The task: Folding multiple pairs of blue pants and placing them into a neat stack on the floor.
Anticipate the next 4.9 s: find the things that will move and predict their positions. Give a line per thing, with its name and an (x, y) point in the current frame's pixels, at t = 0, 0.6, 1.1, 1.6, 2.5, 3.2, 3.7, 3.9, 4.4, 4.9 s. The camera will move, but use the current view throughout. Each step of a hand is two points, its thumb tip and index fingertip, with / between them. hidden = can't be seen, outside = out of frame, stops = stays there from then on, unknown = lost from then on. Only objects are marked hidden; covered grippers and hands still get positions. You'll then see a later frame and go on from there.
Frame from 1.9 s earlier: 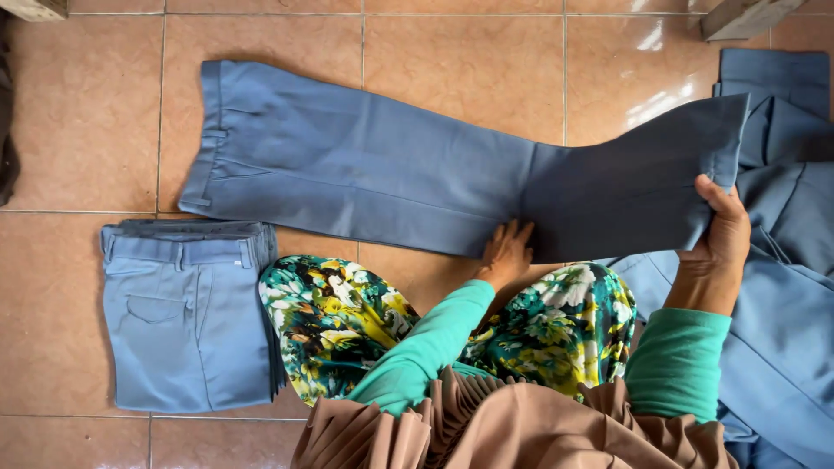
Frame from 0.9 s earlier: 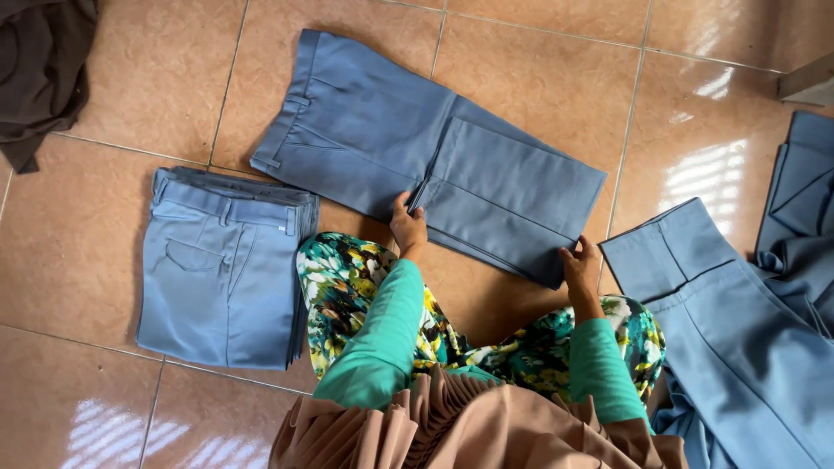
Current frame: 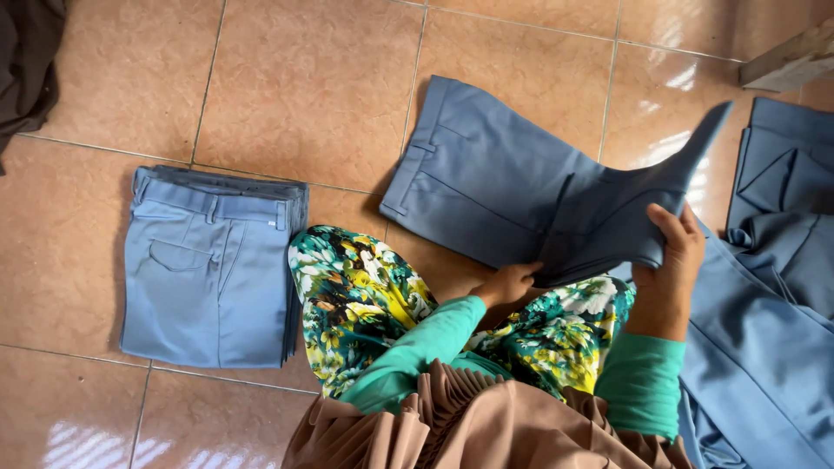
blue pants: (547, 189) (488, 174) (489, 176) (475, 191) (494, 192) (475, 202) (450, 199) (368, 176) (210, 285) (223, 272)
left hand: (533, 277)/(541, 261) (410, 192)/(404, 195) (412, 210)/(381, 193) (431, 236)/(427, 228) (456, 249)/(464, 284) (470, 247)/(456, 241) (414, 213)/(398, 188) (309, 195)/(291, 174) (221, 358)/(195, 356) (239, 342)/(209, 353)
right hand: (649, 207)/(655, 195) (492, 236)/(505, 212) (486, 271)/(504, 234) (505, 279)/(512, 233) (499, 254)/(485, 259) (520, 250)/(505, 254) (541, 180)/(548, 184) (468, 121)/(465, 111) (277, 229)/(293, 198) (294, 221)/(307, 195)

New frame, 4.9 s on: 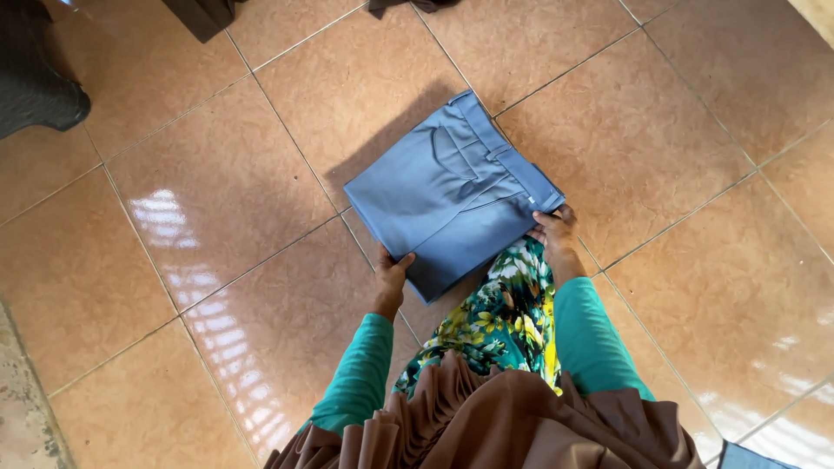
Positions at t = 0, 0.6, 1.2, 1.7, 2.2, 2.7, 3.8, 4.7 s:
blue pants: (756, 460) (756, 460) (756, 460) (756, 460) (756, 460) (756, 460) (756, 460) outside
left hand: (412, 249)/(380, 234) (400, 255)/(366, 232) (510, 222)/(506, 192) (550, 220)/(548, 190) (591, 237)/(593, 208) (652, 316)/(665, 286) outside outside
right hand: (531, 211)/(551, 201) (540, 215)/(567, 201) (524, 226)/(534, 194) (558, 228)/(576, 199) (594, 249)/(617, 224) (662, 324)/(693, 312) outside outside

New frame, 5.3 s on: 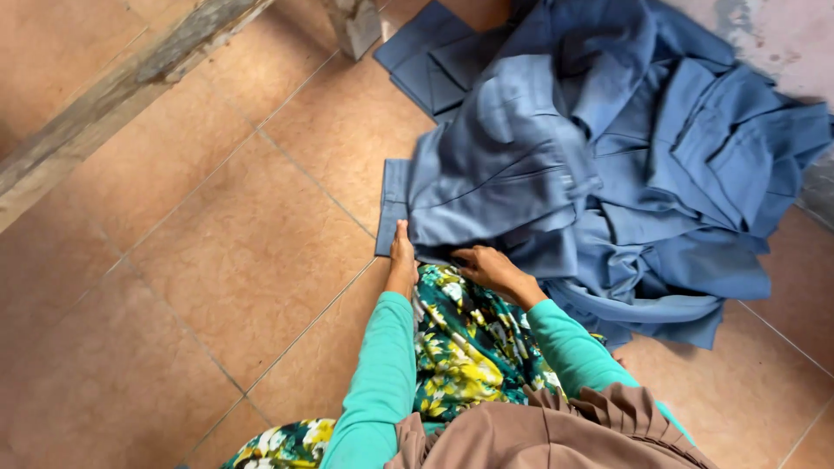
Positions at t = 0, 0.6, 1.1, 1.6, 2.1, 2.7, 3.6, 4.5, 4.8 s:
blue pants: (495, 176) (456, 174) (405, 207) (325, 259) (228, 341) (178, 387) (145, 410) (176, 393) (258, 347)
left hand: (400, 220)/(402, 222) (461, 221)/(445, 192) (394, 219)/(373, 224) (250, 343)/(269, 348) (157, 465)/(194, 455) (279, 341)/(303, 331) outside/(106, 448) outside/(126, 466) outside/(187, 454)
right hand: (458, 270)/(453, 253) (527, 192)/(561, 184) (352, 229)/(339, 214) (363, 331)/(344, 300) (342, 336)/(323, 329) (312, 349)/(307, 345) (345, 285)/(329, 277) (376, 251)/(365, 254) (408, 247)/(400, 238)

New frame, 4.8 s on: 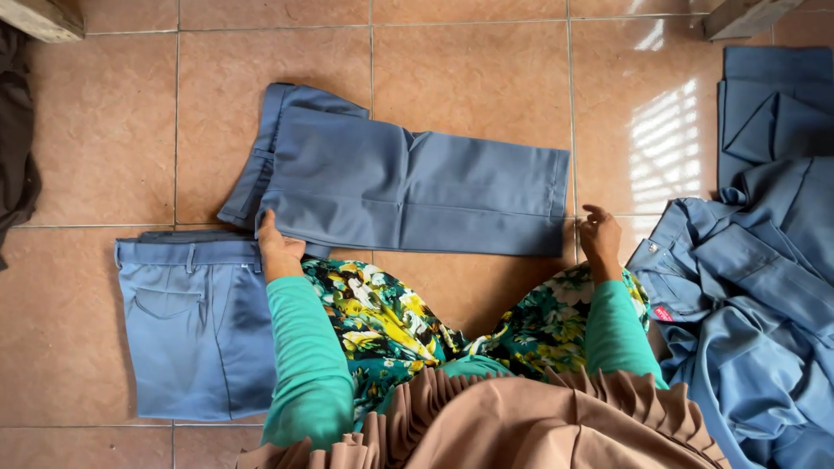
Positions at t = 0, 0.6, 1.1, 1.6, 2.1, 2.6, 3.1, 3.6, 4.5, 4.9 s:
blue pants: (391, 182) (405, 183) (514, 201) (449, 178) (437, 174) (435, 176) (491, 185) (442, 183) (448, 191) (420, 216)
left hand: (267, 210)/(285, 210) (297, 223)/(306, 229) (459, 258)/(466, 271) (449, 195)/(460, 197) (444, 210)/(434, 180) (441, 225)/(437, 203) (512, 249)/(510, 224) (374, 193)/(369, 208) (404, 238)/(375, 231) (395, 245)/(390, 251)
right hand: (587, 220)/(585, 207) (561, 204)/(574, 206) (791, 193)/(799, 196) (563, 163)/(579, 150) (581, 215)/(593, 201) (589, 203)/(588, 194) (610, 174)/(607, 164) (434, 230)/(439, 204) (483, 275)/(496, 229) (500, 273)/(480, 240)

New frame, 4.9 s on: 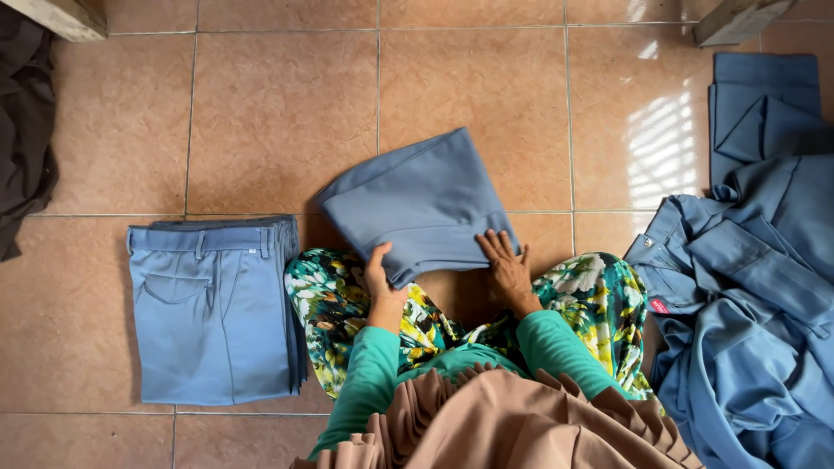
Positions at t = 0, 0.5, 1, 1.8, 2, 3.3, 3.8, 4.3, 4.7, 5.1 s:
blue pants: (417, 208) (440, 182) (454, 185) (406, 184) (321, 179) (218, 313) stops
left hand: (393, 234)/(387, 243) (480, 196)/(484, 204) (433, 240)/(425, 246) (337, 215)/(332, 204) (245, 244)/(230, 227) (208, 397)/(202, 401) (211, 394)/(205, 399) (228, 307)/(180, 306) (260, 286)/(221, 279) (277, 257)/(241, 249)
right hand: (495, 267)/(475, 234) (468, 253)/(467, 260) (479, 251)/(469, 257) (487, 134)/(500, 140) (393, 104)/(406, 102) (266, 247)/(274, 227) (278, 238)/(287, 224) (253, 269)/(221, 245) (269, 275)/(242, 250) (288, 253)/(267, 223)

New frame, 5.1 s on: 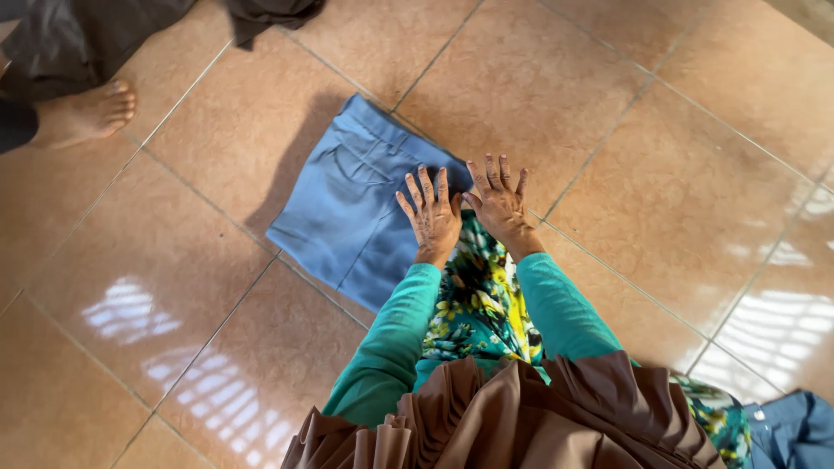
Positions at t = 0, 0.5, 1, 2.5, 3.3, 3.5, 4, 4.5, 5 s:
left hand: (458, 194)/(442, 168) (515, 201)/(506, 175) (593, 245)/(594, 215) outside outside outside outside outside outside
right hand: (464, 196)/(469, 162) (519, 209)/(535, 179) (607, 248)/(632, 228) outside outside outside outside outside outside

